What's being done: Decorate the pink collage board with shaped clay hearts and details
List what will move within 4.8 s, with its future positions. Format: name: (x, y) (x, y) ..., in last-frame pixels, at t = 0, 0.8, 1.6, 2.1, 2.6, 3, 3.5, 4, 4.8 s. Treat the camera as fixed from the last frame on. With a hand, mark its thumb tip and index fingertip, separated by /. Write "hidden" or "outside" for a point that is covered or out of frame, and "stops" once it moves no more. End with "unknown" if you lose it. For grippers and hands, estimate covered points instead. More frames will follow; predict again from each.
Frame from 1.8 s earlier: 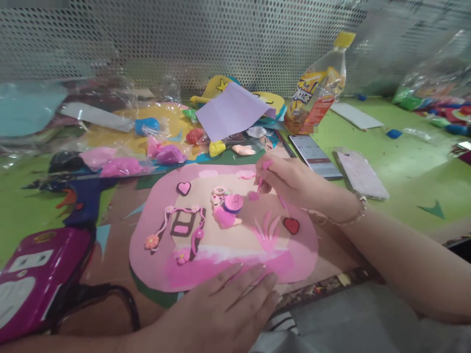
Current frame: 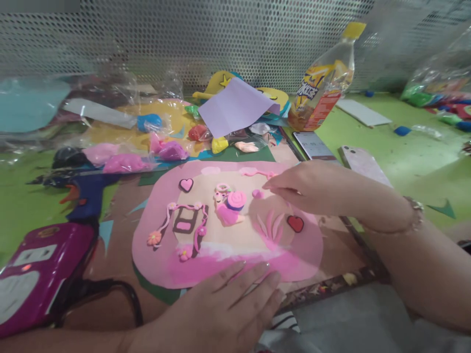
right hand: (277, 186)/(264, 190) (273, 193)/(262, 197) (260, 170)/(267, 187) (260, 166)/(265, 183) (259, 166)/(265, 182) (258, 166)/(265, 181) (259, 165)/(266, 182) (261, 163)/(264, 179) (259, 159)/(268, 179)

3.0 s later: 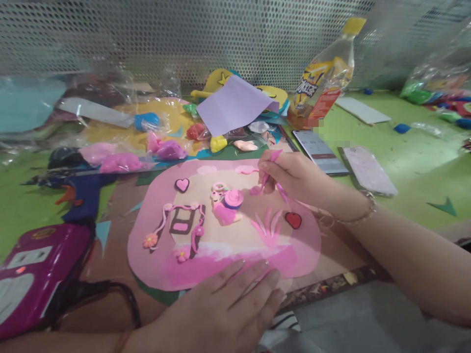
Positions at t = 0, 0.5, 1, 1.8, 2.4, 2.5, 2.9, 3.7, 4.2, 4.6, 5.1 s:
pink clay sculpting tool: (269, 169) (269, 169) (267, 169) (271, 166) (269, 170) (270, 169) (269, 171) (270, 166) (268, 172) (266, 171) (260, 170)
right hand: (258, 164)/(265, 180) (258, 164)/(265, 181) (260, 161)/(264, 178) (259, 157)/(268, 177) (259, 163)/(267, 181) (259, 164)/(266, 181) (259, 164)/(267, 182) (258, 159)/(267, 179) (255, 194)/(256, 174) (256, 196)/(252, 168) (253, 183)/(248, 165)

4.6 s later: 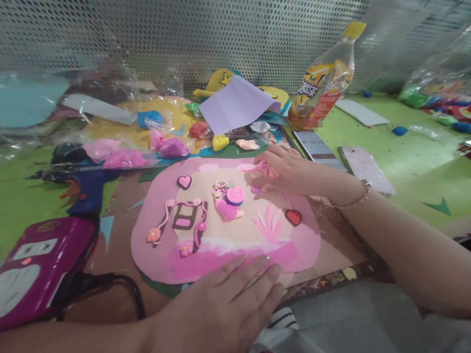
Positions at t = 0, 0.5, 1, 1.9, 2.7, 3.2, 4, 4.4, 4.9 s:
pink clay sculpting tool: (268, 170) (261, 168) (255, 170) (259, 169) (255, 167) (260, 169) (260, 169) (306, 145) (279, 164)
left hand: (256, 323)/(283, 289) (253, 325)/(283, 291) (255, 325)/(283, 291) (255, 320)/(283, 290) (253, 328)/(283, 290) (254, 328)/(282, 289) (254, 324)/(282, 292) (255, 321)/(282, 290) (257, 311)/(281, 288)
right hand: (258, 193)/(254, 166) (255, 181)/(250, 164) (253, 184)/(248, 169) (253, 180)/(249, 163) (252, 176)/(247, 161) (252, 185)/(249, 169) (252, 185)/(250, 169) (286, 139)/(267, 163) (259, 166)/(271, 185)

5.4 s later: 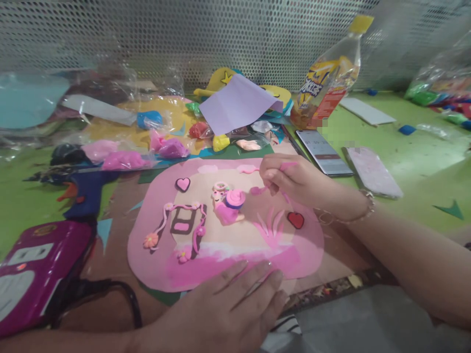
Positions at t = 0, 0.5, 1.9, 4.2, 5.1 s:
pink clay sculpting tool: (280, 171) (281, 170) (281, 170) hidden (272, 188)

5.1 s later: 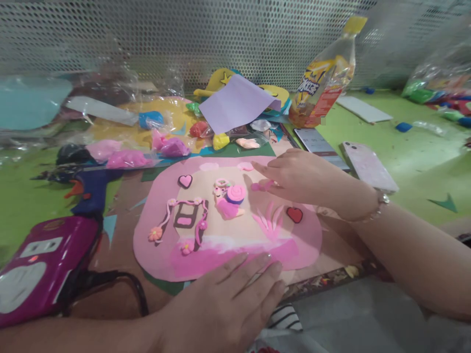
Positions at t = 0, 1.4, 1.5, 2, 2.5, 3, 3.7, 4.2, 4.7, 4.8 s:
pink clay sculpting tool: (271, 184) (282, 188) (282, 188) (279, 188) (279, 187) (277, 188) (277, 188) (279, 159) (274, 166) (273, 164)
left hand: (257, 322)/(285, 290) (259, 314)/(283, 287) (258, 313)/(283, 287) (256, 313)/(283, 287) (258, 312)/(284, 287) (257, 315)/(283, 286) (257, 313)/(283, 286) (256, 307)/(282, 285) stops

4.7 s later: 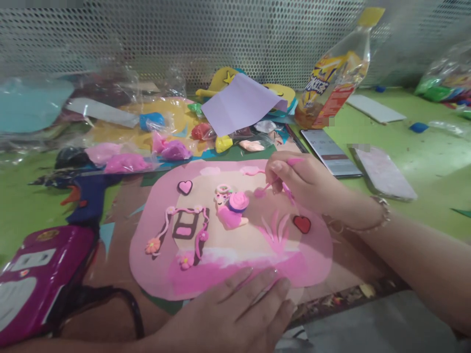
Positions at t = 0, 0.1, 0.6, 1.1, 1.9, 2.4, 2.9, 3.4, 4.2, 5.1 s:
pink clay sculpting tool: (282, 173) (281, 171) (282, 171) (279, 174) (283, 173) (283, 175) (285, 174) (285, 173) (286, 183) (285, 192)
left hand: (263, 333)/(289, 307) (264, 331)/(290, 307) (264, 331)/(290, 306) (270, 332)/(290, 304) (271, 339)/(289, 307) (269, 339)/(288, 307) (265, 330)/(289, 306) (264, 328)/(291, 306) (269, 339)/(290, 308) (266, 333)/(287, 306)
right hand: (269, 157)/(276, 185) (270, 156)/(277, 184) (270, 159)/(277, 186) (268, 169)/(273, 191) (270, 165)/(276, 188) (267, 168)/(278, 194) (267, 167)/(278, 193) (266, 165)/(275, 189) (275, 184)/(265, 191) (276, 194)/(267, 198)

